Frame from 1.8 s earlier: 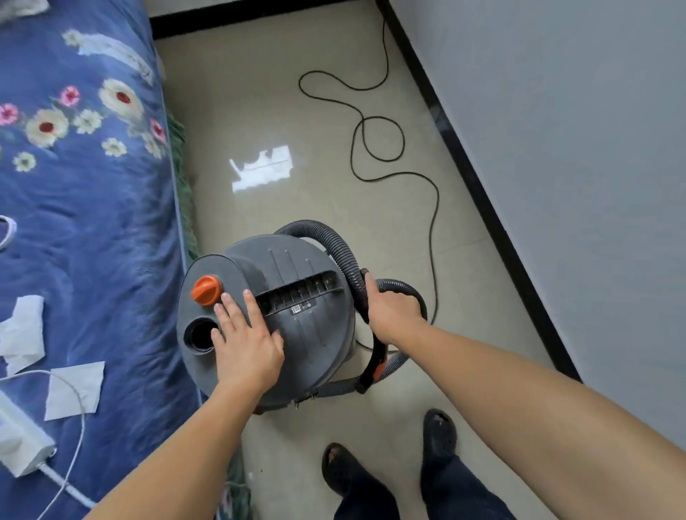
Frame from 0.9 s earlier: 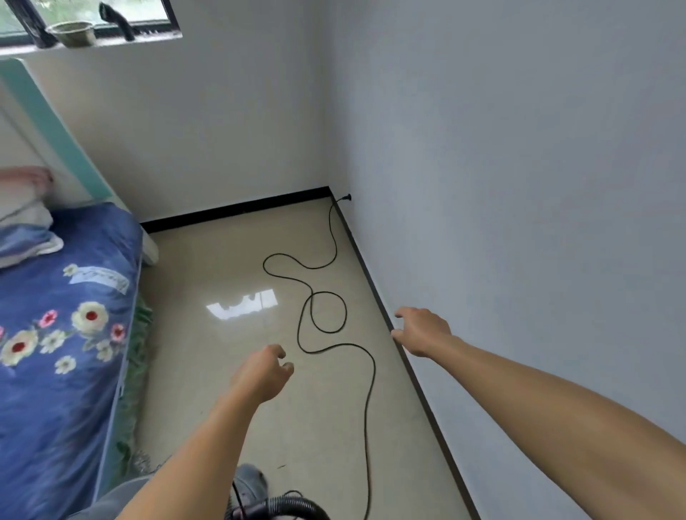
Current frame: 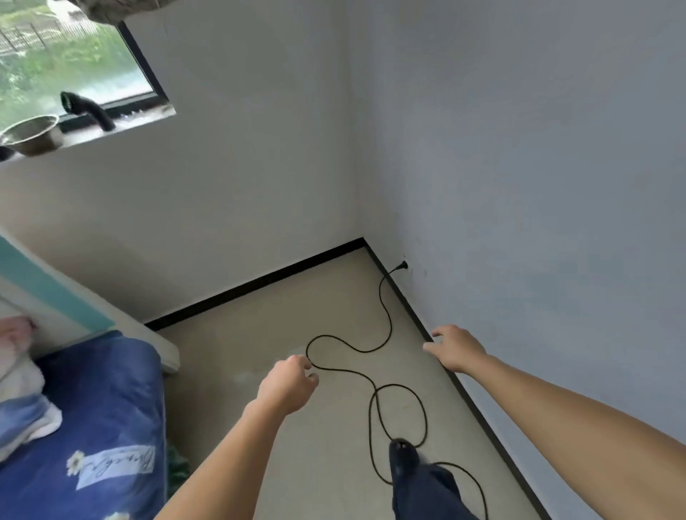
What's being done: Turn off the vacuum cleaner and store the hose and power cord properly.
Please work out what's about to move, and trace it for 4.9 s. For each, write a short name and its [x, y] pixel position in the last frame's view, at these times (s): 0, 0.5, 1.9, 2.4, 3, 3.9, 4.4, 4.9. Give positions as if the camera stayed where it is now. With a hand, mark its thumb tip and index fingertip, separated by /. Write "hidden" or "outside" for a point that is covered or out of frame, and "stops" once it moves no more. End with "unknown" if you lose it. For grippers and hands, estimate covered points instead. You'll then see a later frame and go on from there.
black power cord with plug: [376, 389] [376, 389] [363, 299] [361, 299] [359, 293] [305, 220] [282, 198] [268, 295]
left hand: [314, 373]/[309, 365] [309, 255]/[308, 256] [335, 262]/[336, 264] [338, 254]/[338, 256] [334, 253]/[334, 255] [351, 187]/[335, 189] [360, 147]/[335, 144] [382, 93]/[344, 93]
right hand: [424, 343]/[433, 333] [378, 271]/[390, 277] [399, 269]/[397, 273] [395, 268]/[395, 274] [376, 276]/[369, 279] [339, 248]/[351, 252] [298, 250]/[338, 265] [284, 355]/[269, 359]

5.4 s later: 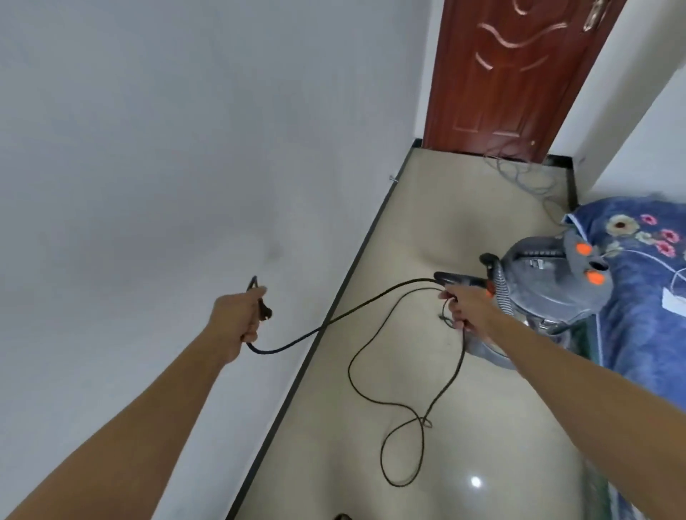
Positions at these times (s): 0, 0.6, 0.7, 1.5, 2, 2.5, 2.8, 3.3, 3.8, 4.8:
black power cord with plug: [402, 286] [437, 231] [444, 223] [457, 156] [474, 140] [502, 101] [495, 102] [524, 120] [540, 137] [580, 144]
left hand: [267, 293]/[251, 309] [401, 196]/[405, 199] [393, 162]/[395, 164] [426, 92]/[416, 92] [487, 125]/[487, 133] [516, 58]/[509, 58] [516, 59]/[512, 58] [541, 119]/[531, 116] [575, 122]/[572, 113] [591, 148]/[590, 145]
right hand: [449, 293]/[443, 304] [437, 249]/[438, 251] [466, 252]/[471, 254] [537, 201]/[528, 212] [518, 120]/[512, 123] [551, 206]/[552, 207] [576, 216]/[564, 214] [556, 116]/[549, 116] [499, 170]/[496, 169] [629, 145]/[617, 122]

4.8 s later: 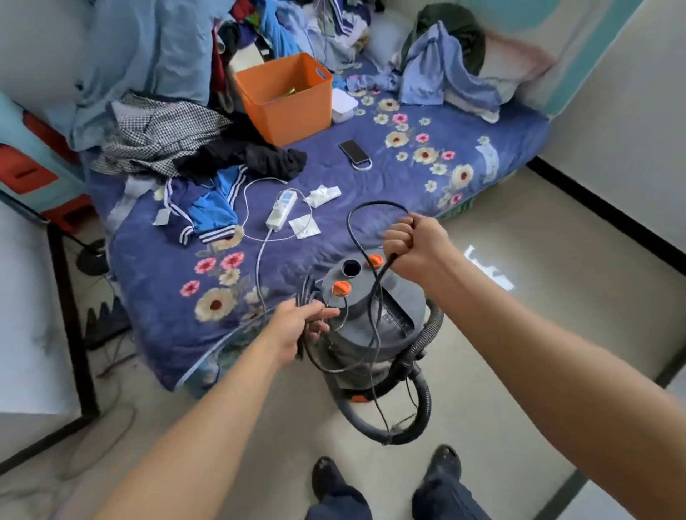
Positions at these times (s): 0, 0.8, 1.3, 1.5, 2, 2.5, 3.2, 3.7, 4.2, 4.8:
gray canister vacuum cleaner with hose: [370, 327] [370, 327] [370, 327] [370, 327] [370, 327] [370, 327] [372, 327] [372, 324] [313, 377] [245, 398]
black power cord with plug: [370, 300] [412, 255] [409, 258] [386, 224] [317, 230] [377, 251] [387, 307] [380, 328] [300, 393] [215, 411]
left hand: [320, 304]/[320, 307] [405, 304]/[423, 291] [377, 222]/[376, 235] [342, 183]/[350, 195] [305, 190]/[286, 190] [361, 225]/[337, 229] [359, 316]/[356, 325] [345, 332]/[337, 340] [257, 398]/[253, 398] [173, 442]/[169, 453]
right hand: [402, 218]/[416, 227] [482, 170]/[500, 171] [472, 308]/[468, 309] [390, 341]/[382, 311] [436, 266]/[436, 289] [447, 249]/[436, 267] [396, 242]/[398, 248] [364, 264]/[364, 255] [332, 337]/[345, 327] [210, 357]/[212, 336]

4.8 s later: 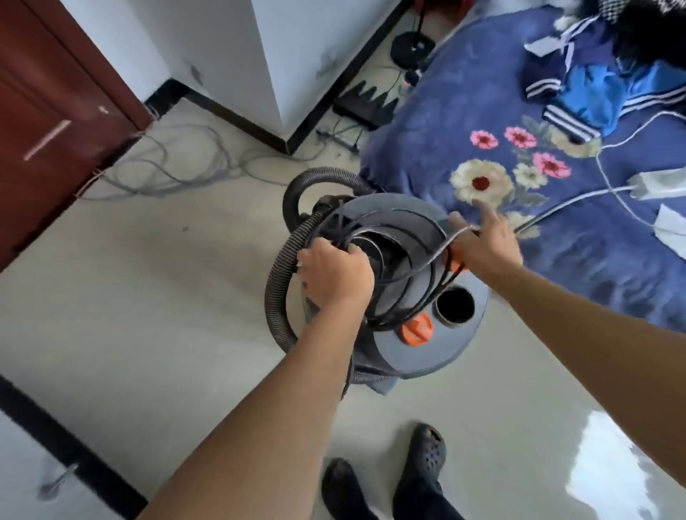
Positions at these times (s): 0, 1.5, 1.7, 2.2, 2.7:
gray canister vacuum cleaner with hose: [391, 284] [278, 146] [292, 123] [314, 76] [317, 71]
black power cord with plug: [391, 268] [267, 100] [286, 79] [318, 27] [314, 22]
left hand: [344, 241]/[327, 243] [283, 77]/[260, 68] [307, 50]/[287, 40] [334, 0]/outside outside
right hand: [452, 217]/[472, 202] [316, 92]/[324, 116] [337, 86]/[336, 99] [363, 29]/[362, 47] [343, 23]/[374, 39]

